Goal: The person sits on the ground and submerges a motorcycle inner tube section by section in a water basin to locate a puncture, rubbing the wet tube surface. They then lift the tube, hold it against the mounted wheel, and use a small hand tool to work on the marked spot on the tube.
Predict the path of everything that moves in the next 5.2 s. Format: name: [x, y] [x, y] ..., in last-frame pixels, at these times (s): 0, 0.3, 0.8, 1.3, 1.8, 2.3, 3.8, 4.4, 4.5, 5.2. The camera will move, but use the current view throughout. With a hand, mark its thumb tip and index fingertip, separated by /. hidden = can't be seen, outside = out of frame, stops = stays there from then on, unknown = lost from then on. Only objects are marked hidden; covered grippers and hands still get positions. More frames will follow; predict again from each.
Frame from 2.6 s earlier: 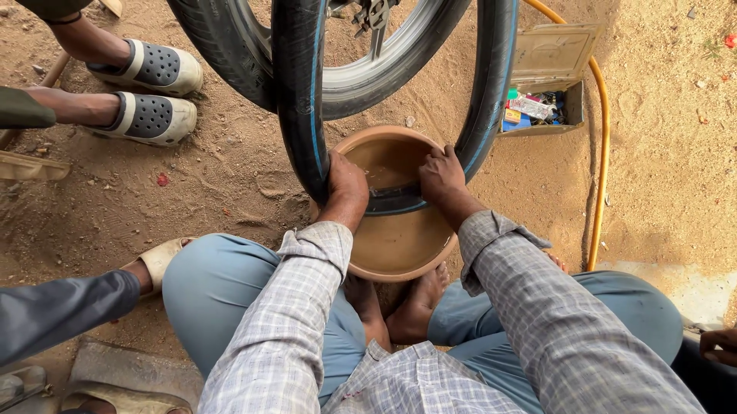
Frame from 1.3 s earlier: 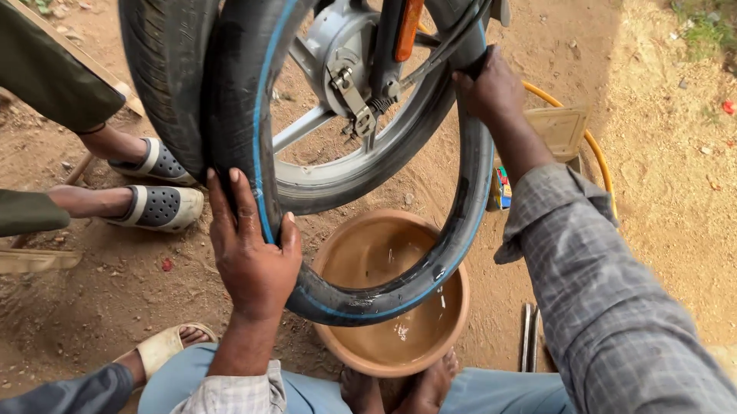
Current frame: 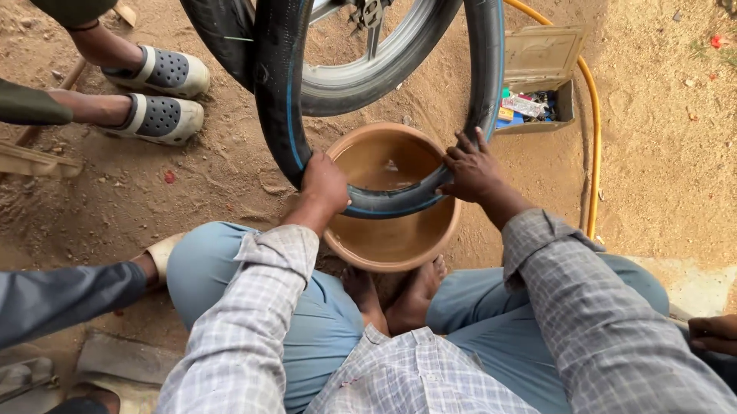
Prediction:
black inner tube with blue stripe: [386, 204] [390, 199] [392, 196] [394, 196] [393, 199] [369, 186] [394, 193] [397, 192] [397, 191] [395, 186]
left hand: [350, 202]/[330, 178] [347, 181]/[341, 177] [354, 176]/[350, 174] [353, 181]/[350, 175] [353, 182]/[349, 179] [332, 167]/[312, 118] [356, 183]/[332, 147] [352, 169]/[345, 166] [352, 166]/[347, 164] [332, 177]/[340, 164]
right hand: [436, 192]/[444, 152] [428, 193]/[435, 167] [428, 174]/[430, 167] [428, 173]/[430, 168] [429, 179]/[431, 166] [428, 88]/[440, 64] [442, 177]/[457, 152] [434, 189]/[441, 169] [434, 187]/[439, 169] [432, 174]/[438, 169]

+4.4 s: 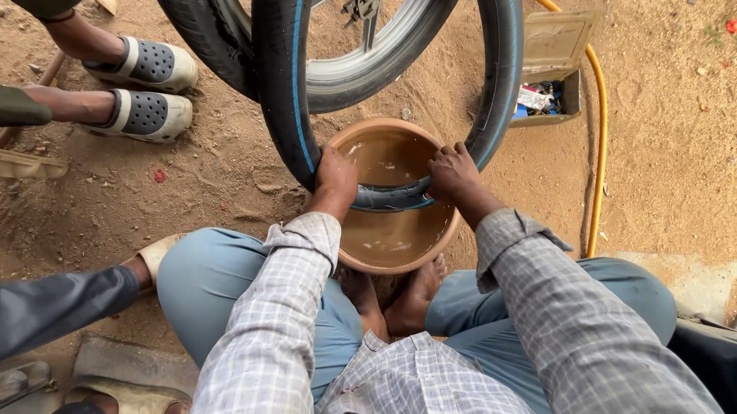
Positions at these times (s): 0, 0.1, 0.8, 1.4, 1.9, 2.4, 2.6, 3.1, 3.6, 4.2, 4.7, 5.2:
black inner tube with blue stripe: [391, 199] [391, 198] [390, 192] [391, 197] [388, 193] [402, 199] [404, 229] [403, 211] [395, 204] [396, 194] stops
left hand: [345, 175]/[338, 171] [345, 171]/[340, 170] [324, 184]/[333, 170] [343, 173]/[338, 167] [348, 164]/[319, 115] [324, 29]/outside outside [359, 162]/[339, 99] [345, 190]/[333, 172] [354, 173]/[348, 169] [349, 174]/[346, 168] [349, 177]/[346, 172]
right hand: [429, 196]/[436, 175] [429, 193]/[435, 175] [428, 180]/[433, 175] [432, 183]/[437, 178] [462, 36]/[484, 4] [484, 54]/[509, 49] [483, 130]/[510, 127] [465, 157]/[487, 122] [434, 204]/[441, 176] [429, 195]/[435, 177] [430, 184]/[433, 178] [431, 184]/[432, 177]

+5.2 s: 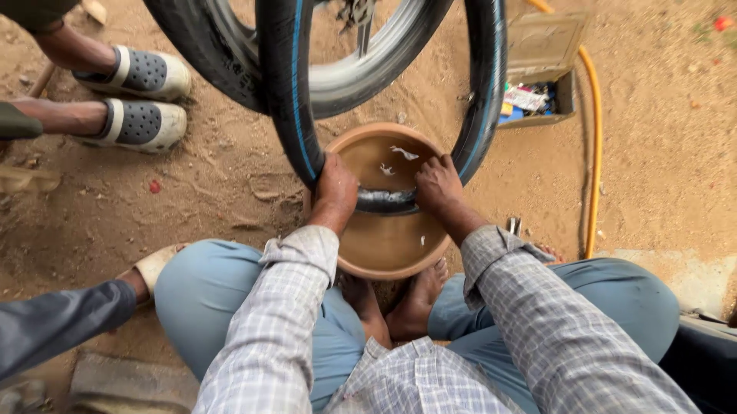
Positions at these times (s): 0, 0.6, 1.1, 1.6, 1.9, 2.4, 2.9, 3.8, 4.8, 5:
black inner tube with blue stripe: [387, 201] [385, 191] [392, 194] [397, 225] [391, 212] [392, 203] [391, 196] [386, 197] [380, 190] [396, 208]
left hand: [340, 183]/[337, 178] [328, 154]/[320, 109] [309, 61]/outside [339, 73]/[343, 22] [341, 208]/[323, 153] [338, 181]/[327, 168] [329, 177]/[334, 169] [333, 178]/[332, 169] [304, 94]/[276, 30] [311, 17]/outside
right hand: [422, 189]/[423, 182] [441, 61]/[457, 22] [485, 63]/[476, 2] [461, 156]/[466, 125] [436, 180]/[439, 170] [427, 202]/[435, 175] [423, 195]/[427, 179] [421, 188]/[427, 179] [480, 57]/outside [474, 118]/[468, 66]

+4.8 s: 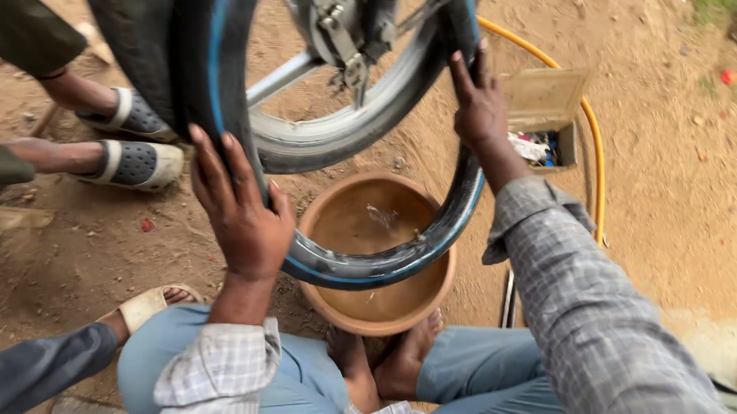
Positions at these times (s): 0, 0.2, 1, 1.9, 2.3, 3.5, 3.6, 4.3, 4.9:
black inner tube with blue stripe: [359, 271] [377, 291] [376, 264] [336, 152] [376, 218] [378, 219] [378, 219] [372, 215] [377, 249]
left hand: [271, 181]/[230, 133] [277, 104]/[279, 25] [316, 248]/[329, 227] [241, 246]/[151, 207] [291, 232]/[313, 205] [329, 220]/[326, 204] [329, 221]/[326, 203] [325, 214]/[320, 199] [310, 242]/[319, 227]
right hand: [475, 115]/[456, 56] [469, 177]/[462, 124] [442, 248]/[431, 220] [429, 152]/[472, 91] [453, 223]/[441, 196] [421, 216]/[426, 219] [421, 219]/[425, 220] [416, 215]/[422, 220] [436, 248]/[434, 223]

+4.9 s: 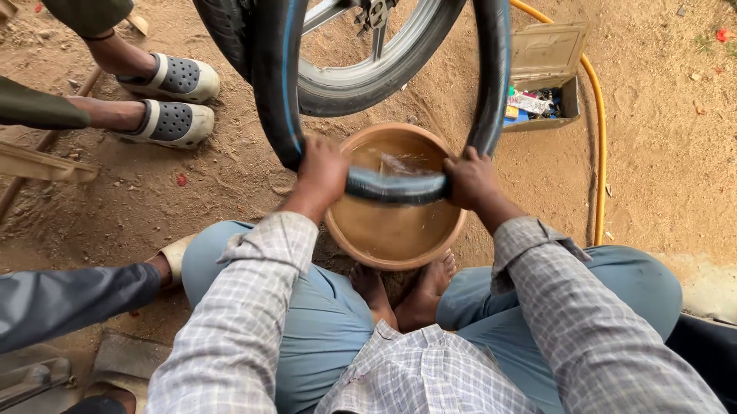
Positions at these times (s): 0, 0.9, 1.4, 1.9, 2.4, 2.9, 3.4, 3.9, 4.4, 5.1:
black inner tube with blue stripe: [396, 189] [382, 203] [377, 203] [384, 201] [375, 205] [350, 160] [304, 133] stops
left hand: [335, 180]/[344, 167] [353, 198]/[346, 179] [352, 187]/[348, 178] [351, 197]/[343, 178] [376, 208]/[362, 228] [305, 128]/[304, 121] [261, 120]/[266, 101] [265, 122]/[272, 106] [267, 124]/[275, 107] [267, 122]/[289, 108]
right hand: [451, 189]/[449, 166] [376, 184]/[389, 185] [377, 187]/[384, 184] [399, 186]/[401, 177] [408, 218]/[411, 191] [373, 196]/[392, 159] [333, 132]/[334, 145] [322, 132]/[324, 135] [330, 124]/[328, 137] [323, 133]/[326, 140]

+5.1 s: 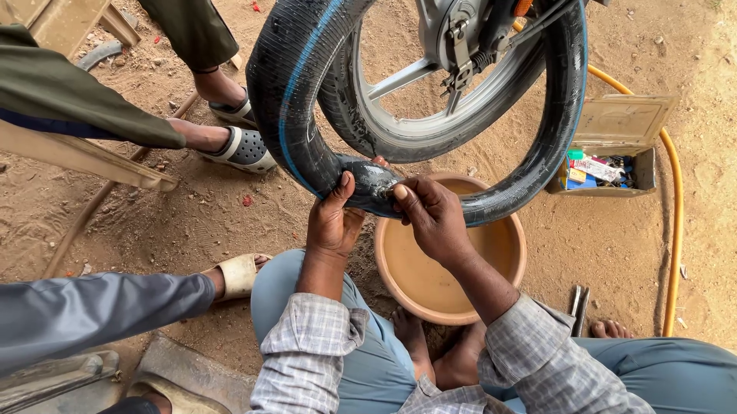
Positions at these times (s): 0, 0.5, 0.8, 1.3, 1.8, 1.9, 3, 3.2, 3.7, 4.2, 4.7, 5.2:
black inner tube with blue stripe: [375, 189] [405, 205] [393, 206] [409, 235] [411, 282] [412, 289] [383, 293] [377, 279] [389, 244] [376, 260] stops
left hand: [347, 174]/[365, 159] [352, 176]/[351, 164] [351, 181]/[343, 178] [363, 191]/[364, 189] [379, 198]/[387, 195] [390, 198]/[398, 194] [341, 200]/[343, 198] [346, 202]/[335, 195] [384, 241]/[369, 229] [431, 307]/[419, 245] [422, 342]/[416, 305] [425, 351]/[422, 318]
right hand: [397, 189]/[396, 194] [459, 199]/[452, 197] [527, 255]/[532, 256] [524, 292]/[527, 290] [487, 369]/[489, 369] [488, 374]/[489, 373] [461, 326]/[473, 329] [493, 302]/[500, 305] [578, 229]/[592, 231] [579, 236]/[596, 211] [580, 228]/[594, 193] [502, 256]/[510, 222]

